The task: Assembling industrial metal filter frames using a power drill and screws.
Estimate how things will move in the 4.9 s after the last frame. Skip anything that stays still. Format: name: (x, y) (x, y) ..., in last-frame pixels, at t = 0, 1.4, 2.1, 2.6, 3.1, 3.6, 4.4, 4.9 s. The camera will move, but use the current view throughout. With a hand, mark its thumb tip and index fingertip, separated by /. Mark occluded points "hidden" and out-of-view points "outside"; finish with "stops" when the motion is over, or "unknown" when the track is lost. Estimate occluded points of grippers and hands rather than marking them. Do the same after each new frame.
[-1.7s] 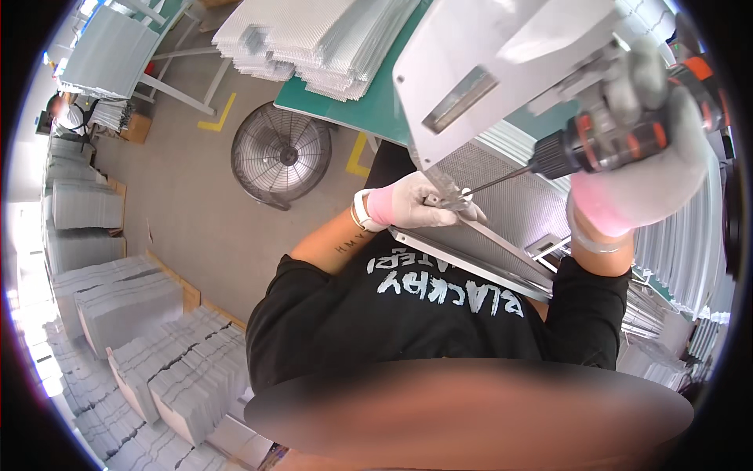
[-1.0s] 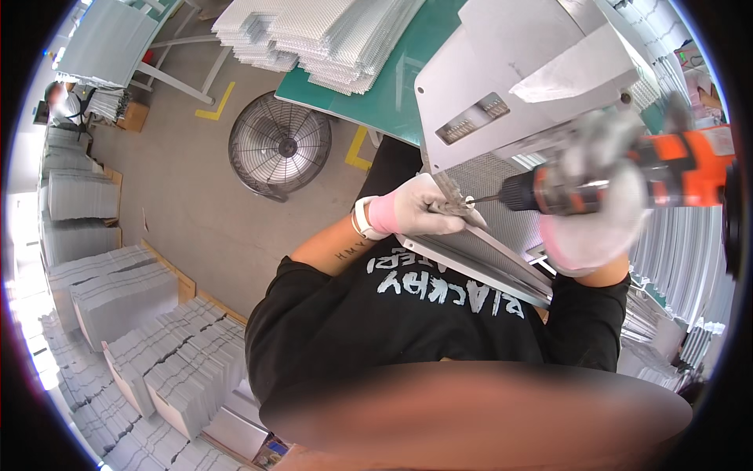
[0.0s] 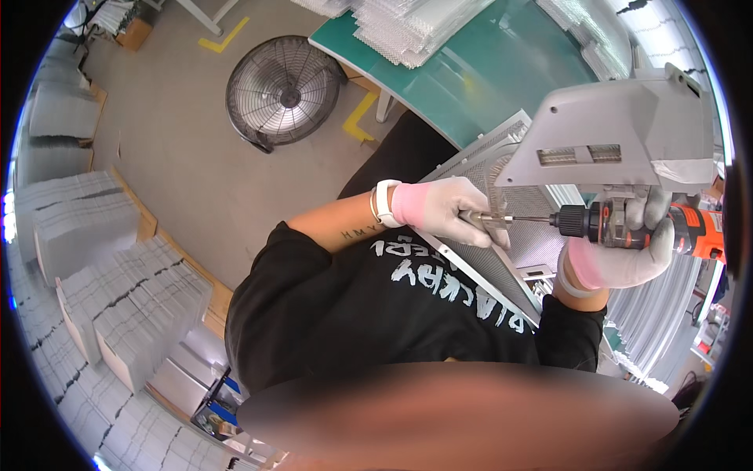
orange power drill with gray screw feeder: (618, 183) (606, 174) (628, 151) hidden hidden hidden (725, 206) (725, 206)
gray-handled screwdriver: hidden hidden hidden hidden (619, 215) (634, 174) (587, 175) (561, 159)
aluminum mesh filter frame: (497, 266) (493, 261) (497, 265) (503, 264) (514, 256) (516, 257) (509, 256) (507, 253)
left hand: (482, 246)/(499, 240) (476, 241)/(502, 220) (480, 243)/(490, 241) (469, 242)/(486, 233) (466, 213)/(479, 206) (473, 224)/(491, 215) (472, 236)/(487, 225) (473, 232)/(490, 225)
right hand: (667, 216)/(650, 225) (612, 177)/(616, 184) (699, 178)/(690, 166) unknown

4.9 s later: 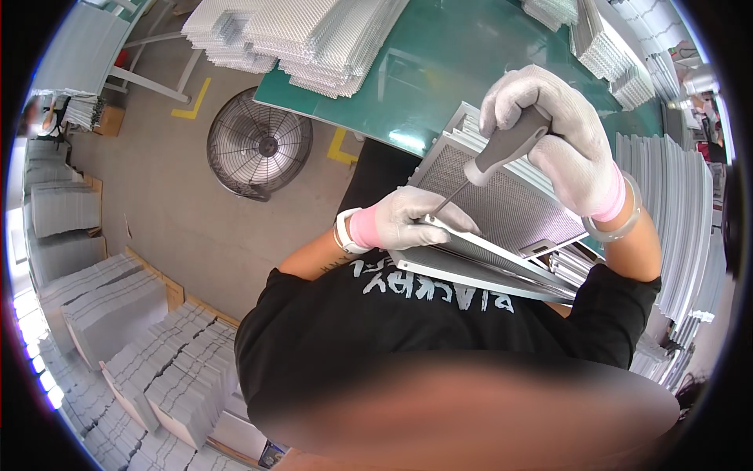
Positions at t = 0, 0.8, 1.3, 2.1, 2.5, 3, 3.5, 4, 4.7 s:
gray-handled screwdriver: (499, 153) (473, 160) (458, 142) (452, 133) (441, 136) (441, 132) (458, 194) (433, 199) (443, 167)
aluminum mesh filter frame: (488, 252) (489, 255) (484, 259) (479, 261) (479, 261) (482, 258) (485, 255) (486, 252) (502, 241)
left hand: (446, 241)/(465, 228) (443, 245)/(463, 234) (441, 251)/(459, 241) stops
right hand: (549, 144)/(510, 124) (507, 143)/(481, 134) (505, 75)/(445, 103) (493, 63)/(434, 79) (467, 56)/(406, 76) (459, 53)/(405, 67) (450, 206)/(442, 183) (438, 214)/(435, 188) (473, 164)/(448, 148)

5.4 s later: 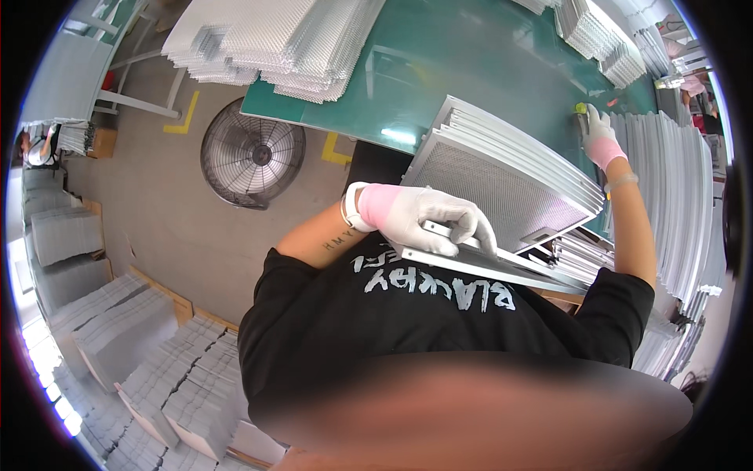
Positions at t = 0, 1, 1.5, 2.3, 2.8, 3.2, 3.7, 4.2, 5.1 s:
orange power drill with gray screw feeder: hidden hidden hidden (611, 178) (584, 177) (563, 177) (557, 174) (609, 105) (598, 168)
gray-handled screwdriver: (584, 125) (584, 141) stops
aluminum mesh filter frame: (500, 259) (471, 254) (507, 242) (488, 243) (483, 240) (471, 244) (466, 245) (501, 240) (491, 197)
aluminum mesh filter frame: (488, 271) (488, 271) (488, 271) (488, 271) (488, 271) (488, 271) (488, 271) (488, 271) (491, 256)
left hand: (449, 259)/(447, 244) (424, 252)/(458, 227) (413, 229)/(425, 241) (435, 242)/(441, 242) (438, 243)/(449, 236) (440, 247)/(454, 236) (437, 247)/(452, 228) (434, 232)/(451, 187) (444, 256)/(451, 245)
right hand: (589, 138)/(592, 112) (510, 253)/(513, 242) unknown

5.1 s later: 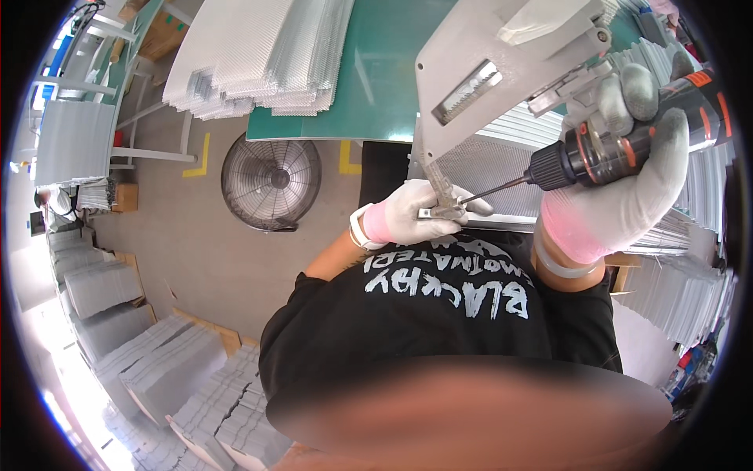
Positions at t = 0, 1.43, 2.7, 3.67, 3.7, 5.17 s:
orange power drill with gray screw feeder: (565, 94) (504, 118) hidden hidden hidden (601, 46)
aluminum mesh filter frame: (500, 223) (481, 228) (504, 187) (507, 201) (497, 199) (548, 215)
stack of aluminum mesh filter frames: (500, 141) hidden (515, 151) (541, 168) (531, 165) (538, 137)
left hand: (455, 232)/(459, 221) (455, 235)/(467, 217) (437, 148)/(402, 82) (433, 212)/(435, 184) (427, 214)/(430, 188) (527, 201)/(524, 185)
right hand: (673, 120)/(655, 80) (509, 179)/(535, 87) (642, 199)/(665, 167) (577, 200)/(579, 108) (564, 198)/(558, 103) unknown

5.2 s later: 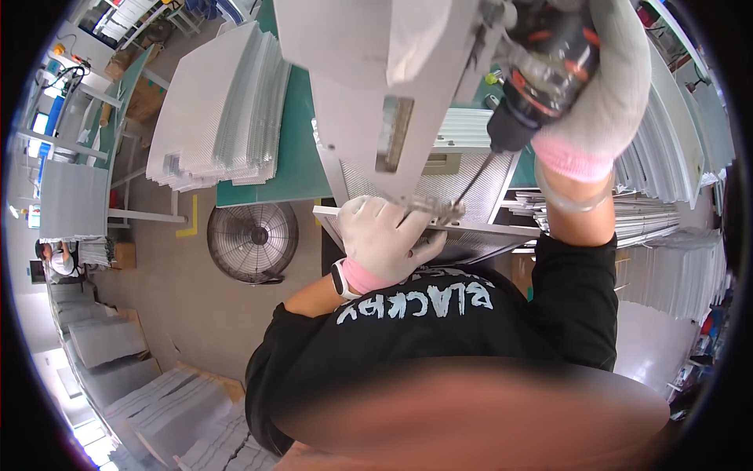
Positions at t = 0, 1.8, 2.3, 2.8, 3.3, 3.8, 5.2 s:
orange power drill with gray screw feeder: (459, 65) (438, 110) (502, 15) (474, 30) (483, 72) (495, 79) (519, 5)
aluminum mesh filter frame: hidden hidden (434, 203) (450, 210) (470, 232) (468, 227) (441, 251)
aluminum mesh filter frame: (459, 240) (468, 254) (442, 272) stops
left hand: (437, 231)/(425, 218) (449, 243)/(455, 220) (393, 250)/(429, 236) (433, 191)/(432, 160) (447, 224)/(435, 215) (453, 223)/(448, 205) (408, 253)/(435, 222)

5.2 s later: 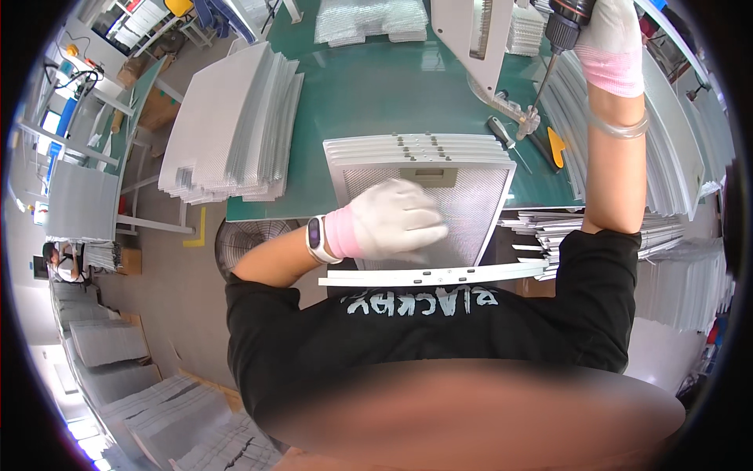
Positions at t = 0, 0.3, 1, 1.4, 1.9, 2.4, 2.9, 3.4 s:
orange power drill with gray screw feeder: (518, 29) (485, 47) (463, 90) (466, 97) (473, 119) (448, 122) (484, 116) (487, 123)
aluminum mesh filter frame: (441, 210) (437, 210) (452, 245) (453, 249) (460, 255) (461, 257) (460, 255) (458, 251)
left hand: (410, 271)/(436, 242) (424, 205)/(423, 168) (432, 239)/(417, 232) (437, 243)/(430, 230) (450, 241)/(450, 223) (454, 242)/(454, 223) (450, 243)/(452, 221) (441, 245)/(459, 214)

